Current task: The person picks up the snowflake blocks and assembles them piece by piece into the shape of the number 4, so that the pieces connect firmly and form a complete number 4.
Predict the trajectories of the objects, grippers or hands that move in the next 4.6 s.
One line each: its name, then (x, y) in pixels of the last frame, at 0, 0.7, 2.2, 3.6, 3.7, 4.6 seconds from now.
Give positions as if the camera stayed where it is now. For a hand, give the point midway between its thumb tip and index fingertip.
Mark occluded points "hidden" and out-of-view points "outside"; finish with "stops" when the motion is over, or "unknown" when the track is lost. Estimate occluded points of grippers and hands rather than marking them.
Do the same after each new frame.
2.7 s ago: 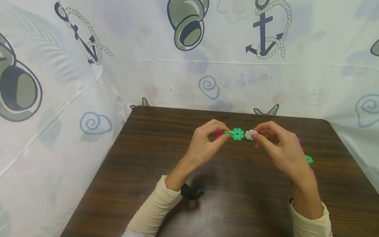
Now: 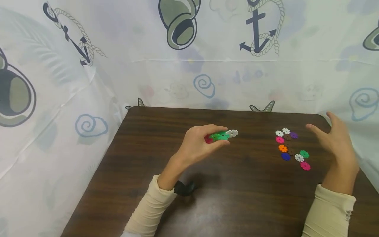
purple snowflake block: (294, 135) (294, 135) (294, 126) (268, 119) (266, 119) (241, 127)
right hand: (313, 117) (303, 134) (290, 125) (267, 122) (266, 123) (242, 129)

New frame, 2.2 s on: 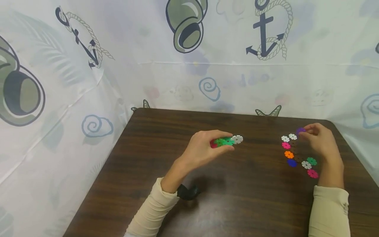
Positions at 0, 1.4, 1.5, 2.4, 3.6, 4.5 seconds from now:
white snowflake block: (237, 140) (236, 135) (236, 135) (237, 136) (233, 138) (228, 134)
purple snowflake block: (301, 132) (276, 126) (274, 127) (251, 134) (241, 135) (234, 130)
left hand: (228, 143) (227, 140) (228, 140) (229, 141) (226, 140) (220, 137)
right hand: (297, 130) (274, 127) (272, 128) (248, 134) (252, 128) (314, 141)

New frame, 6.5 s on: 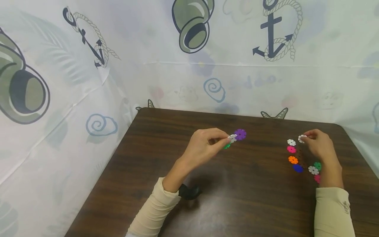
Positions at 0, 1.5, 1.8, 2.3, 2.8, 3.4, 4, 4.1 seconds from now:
green and pink snowflake block assembly: (228, 144) (230, 144) (230, 145) (229, 145) (222, 141) (220, 142) (232, 131) (235, 128)
white snowflake block: (232, 138) (235, 139) (235, 140) (234, 141) (229, 141) (230, 142) (251, 131) (255, 129)
purple snowflake block: (240, 135) (243, 137) (243, 137) (242, 138) (237, 139) (238, 141) (260, 132) (263, 130)
white snowflake block: (303, 139) (264, 129) (258, 132) (251, 134) (245, 136) (246, 140) (270, 133) (274, 132)
left hand: (225, 142) (227, 142) (226, 142) (226, 142) (221, 141) (222, 142) (209, 120) (209, 120)
right hand: (299, 135) (263, 128) (256, 131) (250, 133) (242, 137) (245, 142) (268, 134) (271, 133)

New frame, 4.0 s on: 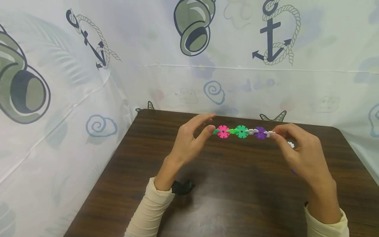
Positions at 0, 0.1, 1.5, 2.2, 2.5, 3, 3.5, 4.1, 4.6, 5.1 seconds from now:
green and pink snowflake block assembly: (233, 132) (236, 129) (242, 108) (224, 120) (222, 123) (218, 123) (214, 127) stops
white snowflake block: (252, 132) (255, 130) (254, 120) (236, 130) (234, 132) (230, 133) stops
purple snowflake block: (261, 133) (264, 132) (256, 129) (238, 137) (235, 139) (231, 140) stops
white snowflake block: (270, 134) (274, 133) (259, 132) (243, 139) (241, 140) (236, 142) stops
left hand: (210, 121) (210, 121) (220, 129) (225, 139) (227, 141) (225, 142) stops
right hand: (268, 135) (271, 135) (257, 137) (240, 143) (237, 144) (233, 146) (240, 140) (293, 122) (313, 133) (298, 144)

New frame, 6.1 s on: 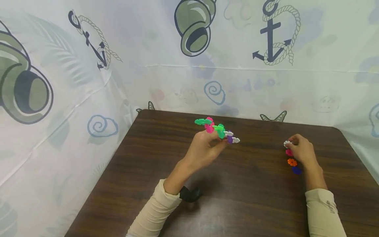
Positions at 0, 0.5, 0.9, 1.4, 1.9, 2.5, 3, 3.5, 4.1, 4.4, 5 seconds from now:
green and pink snowflake block assembly: (215, 127) (215, 126) (217, 124) (220, 124) (223, 126) (229, 132) (232, 133) (226, 128) (222, 126) stops
white snowflake block: (229, 134) (228, 132) (228, 132) (230, 132) (231, 133) (233, 137) (236, 139) (232, 136) (231, 134) stops
white snowflake block: (288, 144) (280, 126) (276, 122) (259, 128) (239, 138) (240, 140) (245, 143) (237, 145) (238, 141) (238, 141) (235, 139)
left hand: (222, 142) (222, 141) (223, 141) (223, 142) (224, 143) (228, 144) (230, 145) (224, 146) (221, 145) (223, 144) (224, 143)
right hand: (282, 141) (275, 125) (271, 122) (257, 126) (240, 136) (239, 138) (238, 140) (250, 132) (303, 117) (309, 123) (298, 140)

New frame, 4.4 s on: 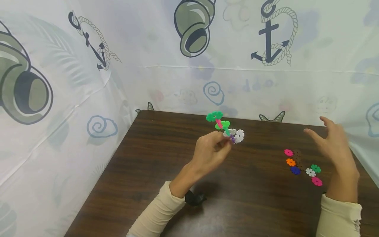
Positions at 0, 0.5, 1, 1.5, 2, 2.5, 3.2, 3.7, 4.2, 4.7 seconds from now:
green and pink snowflake block assembly: (222, 125) (222, 124) (222, 125) (222, 125) (222, 125) (222, 125) (223, 125) (226, 125) (231, 126) (231, 125)
brown snowflake block: (297, 153) (297, 153) (297, 153) (300, 150) (300, 132) (298, 121) (281, 120) (263, 129) (255, 133) (251, 134)
right hand: (308, 123) (297, 140) (292, 149) (296, 148) (295, 132) (292, 122) (276, 123) (261, 129) (252, 134) (248, 135)

